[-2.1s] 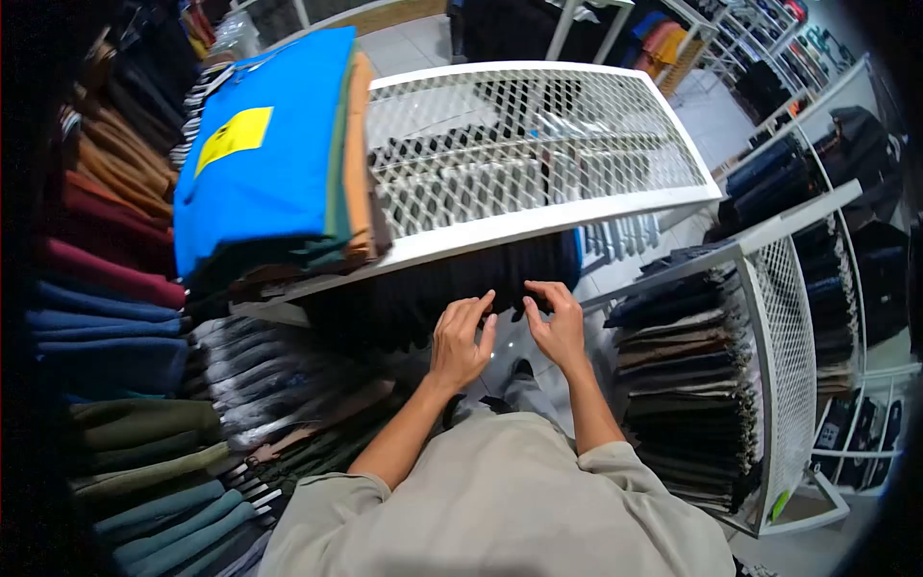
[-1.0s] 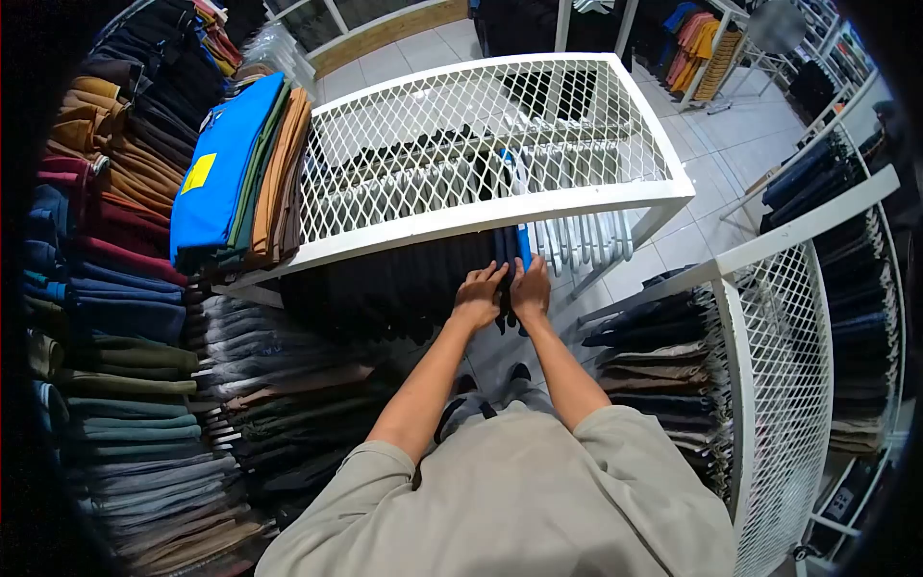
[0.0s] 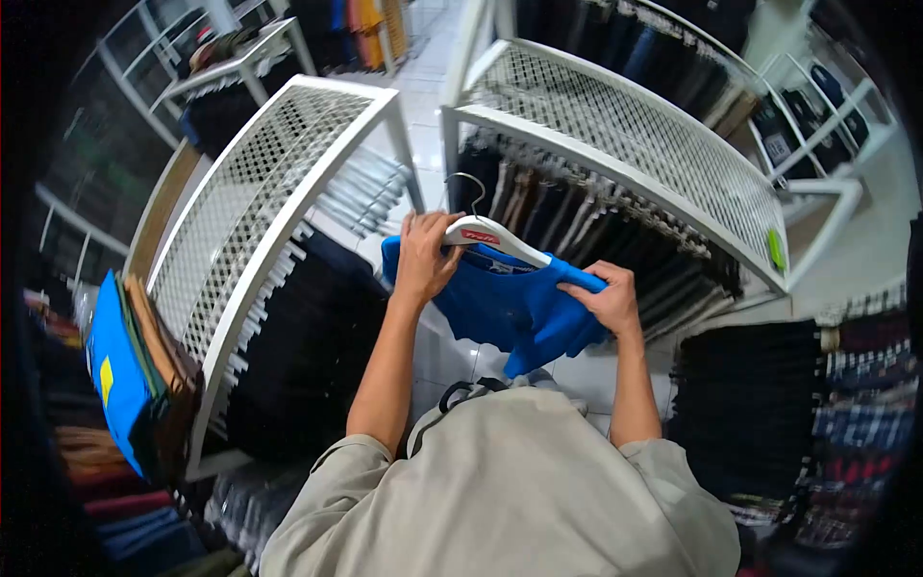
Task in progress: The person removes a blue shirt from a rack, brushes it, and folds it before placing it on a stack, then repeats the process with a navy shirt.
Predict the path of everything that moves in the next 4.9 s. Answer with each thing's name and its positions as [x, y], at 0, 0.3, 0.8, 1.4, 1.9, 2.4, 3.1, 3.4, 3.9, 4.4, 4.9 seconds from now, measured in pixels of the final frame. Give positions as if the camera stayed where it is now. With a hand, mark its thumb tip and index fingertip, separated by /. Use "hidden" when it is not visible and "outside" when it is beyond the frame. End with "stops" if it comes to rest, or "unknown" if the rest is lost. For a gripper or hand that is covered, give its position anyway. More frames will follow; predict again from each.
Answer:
blue T-shirt: [508, 306] [619, 298] [741, 279] [672, 279] [533, 363] [469, 376] [468, 389] [473, 394] [475, 404] [469, 387] [458, 384]
white hanger with red logo: [483, 235] [629, 236] [718, 229] [617, 239] [457, 335] [402, 364] [410, 368] [406, 383] [413, 390] [423, 389] [443, 395]
green clothes brush: [776, 250] [776, 250] [778, 247] [704, 249] [613, 241] [567, 239] [503, 309] [545, 268] [536, 279] [519, 291] [514, 287]
left hand: [459, 246]/[459, 214] [615, 249]/[620, 221] [712, 240]/[705, 218] [627, 244]/[611, 255] [449, 333]/[466, 353] [386, 367]/[416, 379] [399, 374]/[424, 379] [395, 387]/[422, 386] [413, 396]/[427, 388] [443, 388]/[429, 387] [437, 402]/[431, 382]
right hand: [565, 286]/[578, 282] [682, 281]/[697, 268] [776, 249]/[787, 242] [695, 260]/[713, 235] [597, 251]/[622, 230] [547, 252]/[577, 223] [501, 323]/[519, 269] [527, 287]/[554, 244] [523, 308]/[544, 255] [513, 321]/[535, 256] [512, 310]/[514, 254]

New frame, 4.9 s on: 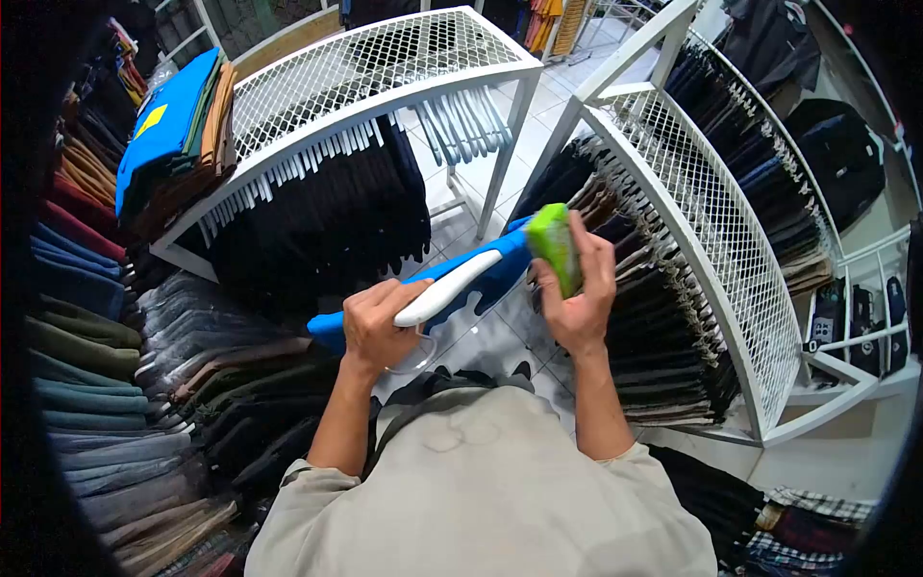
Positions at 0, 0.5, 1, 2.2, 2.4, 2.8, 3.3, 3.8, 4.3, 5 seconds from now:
blue T-shirt: [454, 288] [430, 276] [409, 274] [421, 266] [426, 262] [466, 285] [468, 309] [458, 304] [447, 290] [442, 306]
white hanger with red logo: [430, 303] [454, 310] [453, 316] [452, 309] [450, 308] [412, 250] [409, 244] [404, 246] [414, 240] [447, 234]
green clothes brush: [554, 245] [528, 240] [518, 238] [576, 235] [607, 221] [568, 236] [605, 235] [611, 242] [579, 241] [596, 258]
left hand: [419, 307]/[428, 283] [430, 310]/[463, 292] [430, 314]/[471, 307] [429, 307]/[469, 297] [430, 306]/[470, 296] [415, 249]/[425, 262] [402, 236]/[416, 261] [402, 237]/[415, 265] [415, 236]/[419, 264] [460, 271]/[457, 243]
right hand: [540, 263]/[571, 214] [523, 260]/[536, 213] [517, 255]/[521, 220] [564, 249]/[584, 211] [597, 230]/[619, 204] [560, 250]/[587, 221] [590, 238]/[626, 221] [593, 243]/[633, 228] [557, 249]/[600, 223] [584, 293]/[575, 249]

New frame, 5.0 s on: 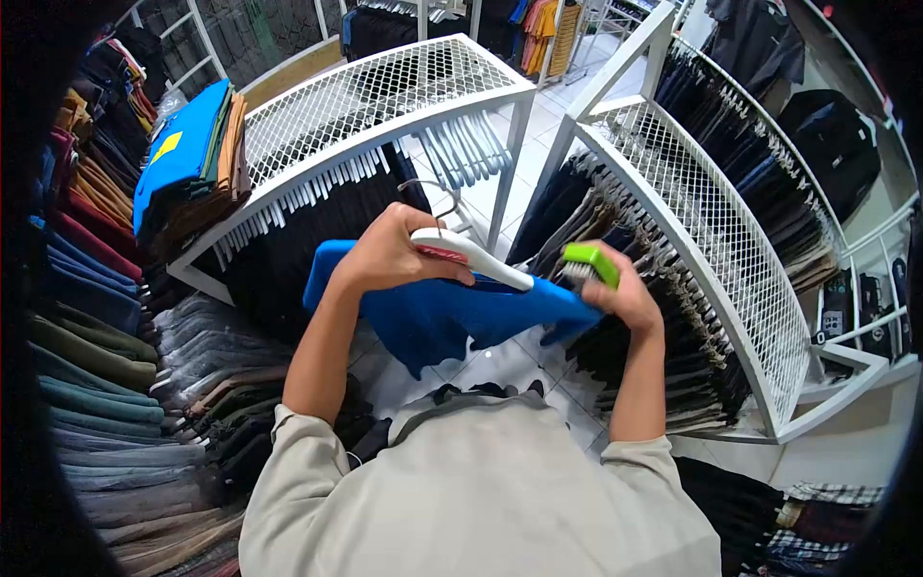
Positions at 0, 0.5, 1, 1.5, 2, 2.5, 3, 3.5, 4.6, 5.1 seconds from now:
blue T-shirt: [447, 314] [485, 333] [470, 284] [481, 271] [473, 290] [481, 287] [486, 282] [479, 281] [468, 293] [461, 302]
white hanger with red logo: [450, 248] [504, 217] [453, 198] [436, 219] [440, 224] [443, 232] [440, 237] [430, 247] [435, 288] [439, 295]
green clothes brush: [590, 264] [552, 304] [536, 278] [621, 231] [599, 228] [608, 239] [609, 246] [608, 245] [597, 235] [586, 231]
left hand: [463, 282]/[459, 256] [525, 234]/[485, 205] [454, 198]/[460, 205] [426, 205]/[441, 222] [431, 208]/[448, 226] [436, 219]/[451, 235] [432, 227]/[444, 246] [443, 252]/[439, 251] [431, 298]/[441, 271] [422, 300]/[444, 276]
right hand: [580, 296]/[570, 257] [520, 335]/[539, 290] [524, 291]/[540, 255] [598, 223]/[637, 218] [576, 226]/[620, 212] [587, 237]/[626, 227] [590, 244]/[625, 232] [593, 240]/[623, 234] [580, 237]/[610, 216] [570, 233]/[601, 205]

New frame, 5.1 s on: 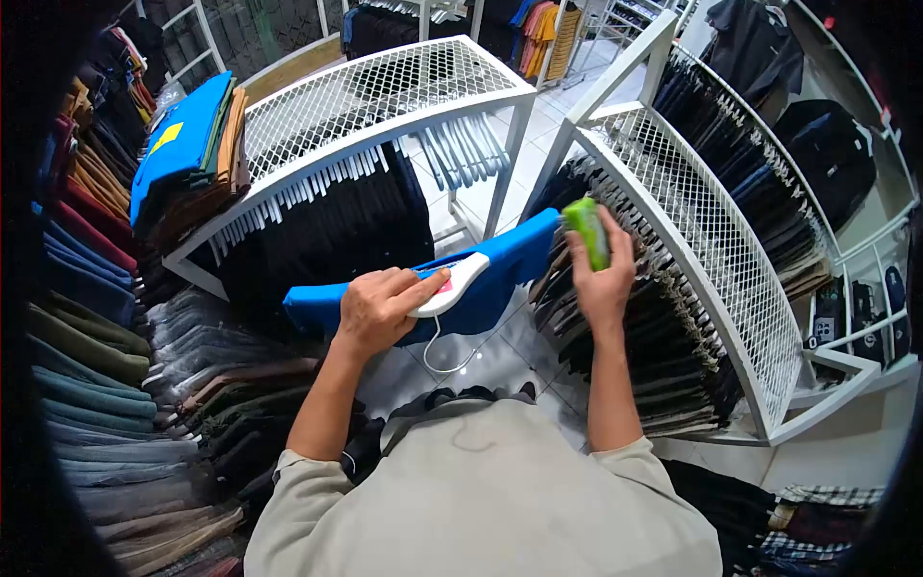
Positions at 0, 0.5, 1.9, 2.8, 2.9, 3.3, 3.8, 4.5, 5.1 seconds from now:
blue T-shirt: [461, 300] [430, 277] [470, 303] [464, 309] [457, 312] [458, 300] [534, 317] [702, 415] [684, 394]
white hanger with red logo: [440, 293] [455, 306] [441, 293] [411, 245] [420, 247] [425, 257] [515, 280] [729, 383] [718, 346]
green clothes brush: [586, 232] [568, 230] [603, 231] [616, 253] [579, 254] [608, 266] [652, 312] [781, 395] [781, 398]
left hand: [423, 298]/[446, 274] [439, 307]/[463, 292] [426, 295]/[446, 272] [402, 230]/[417, 257] [412, 237]/[424, 260] [429, 250]/[436, 267] [525, 281]/[516, 291] [729, 407]/[721, 384] [715, 377]/[712, 351]
right hand: [570, 234]/[601, 208] [555, 238]/[577, 205] [588, 243]/[624, 198] [594, 250]/[636, 240] [554, 259]/[600, 236] [586, 262]/[627, 249] [637, 312]/[672, 299] [777, 398]/[789, 395] [761, 380]/[772, 364]

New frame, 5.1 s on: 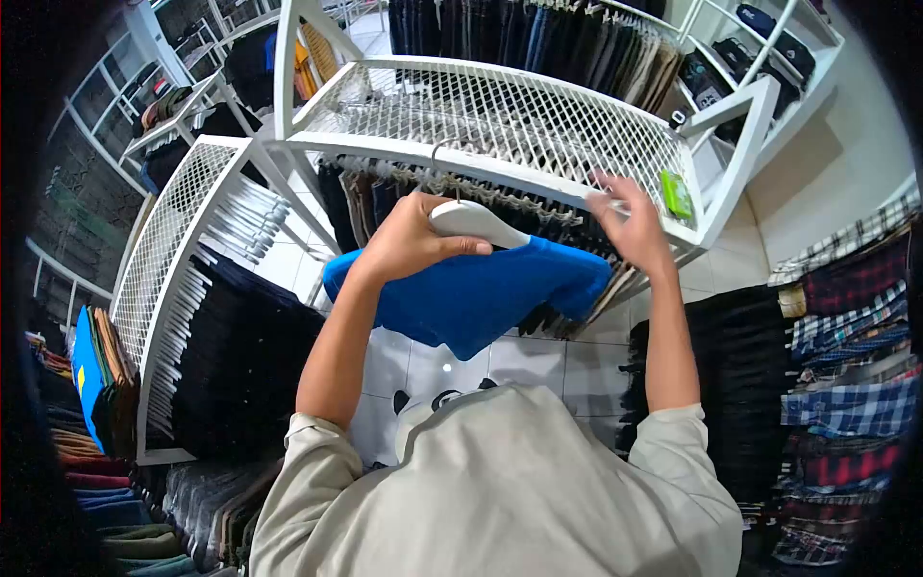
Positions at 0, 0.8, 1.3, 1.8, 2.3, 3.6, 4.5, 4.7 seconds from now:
blue T-shirt: [464, 296] [235, 292] [215, 277] [281, 248] [422, 58] [500, 121] [506, 130] [505, 122]
white hanger with red logo: [466, 219] [238, 189] [220, 182] [323, 139] outside [530, 63] hidden hidden
left hand: [485, 254]/[473, 227] [237, 218]/[242, 186] [186, 206]/[198, 186] [250, 189]/[244, 178] outside [477, 42]/[468, 56] [473, 42]/[466, 48] [470, 41]/[465, 42]
right hand: [589, 203]/[597, 176] [242, 279]/[260, 252] [272, 213]/[279, 178] [382, 207]/[408, 195] outside/[580, 13] [524, 41]/[530, 38] [504, 75]/[496, 80] [526, 58]/[520, 59]

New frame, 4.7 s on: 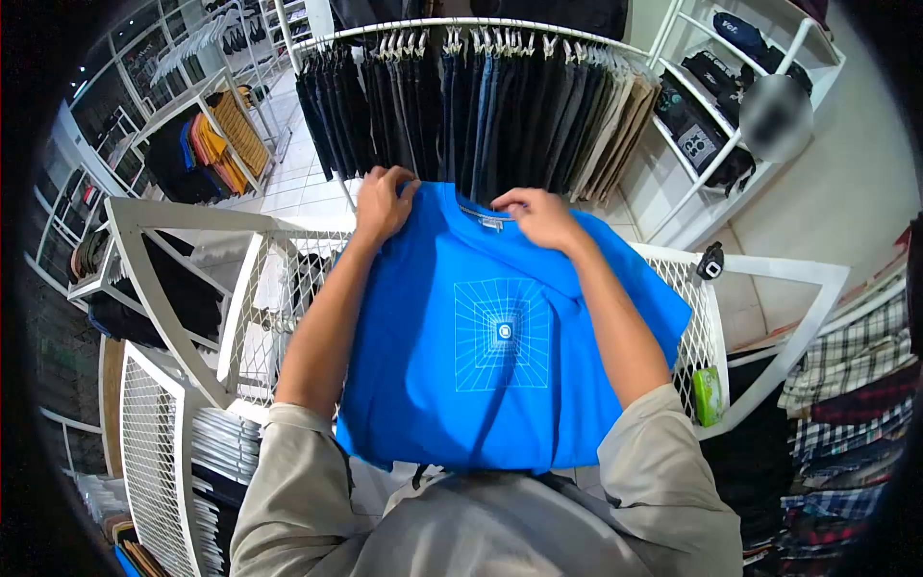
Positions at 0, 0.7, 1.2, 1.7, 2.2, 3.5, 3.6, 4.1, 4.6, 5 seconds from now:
blue T-shirt: [498, 332] [497, 344] [491, 350] [488, 366] [475, 461] [483, 502] [486, 486] [489, 464] [481, 425] [480, 438]
white hanger with red logo: hidden hidden hidden hidden hidden hidden hidden [459, 503] [491, 536] [521, 540]
left hand: [418, 185]/[409, 182] [480, 398]/[453, 377] [488, 403]/[452, 393] [498, 416]/[458, 419] [437, 519]/[409, 505] [376, 515]/[380, 498] [392, 490]/[379, 470] [430, 455]/[446, 437] [426, 472]/[439, 458] [420, 482]/[426, 470]
right hand: [512, 215]/[501, 212] [612, 254]/[616, 262] [512, 306]/[536, 306] [485, 309]/[519, 311] [557, 465]/[566, 462] [556, 527]/[558, 514] [564, 501]/[562, 492] [516, 477]/[553, 466] [490, 529]/[511, 525] outside/[569, 554]

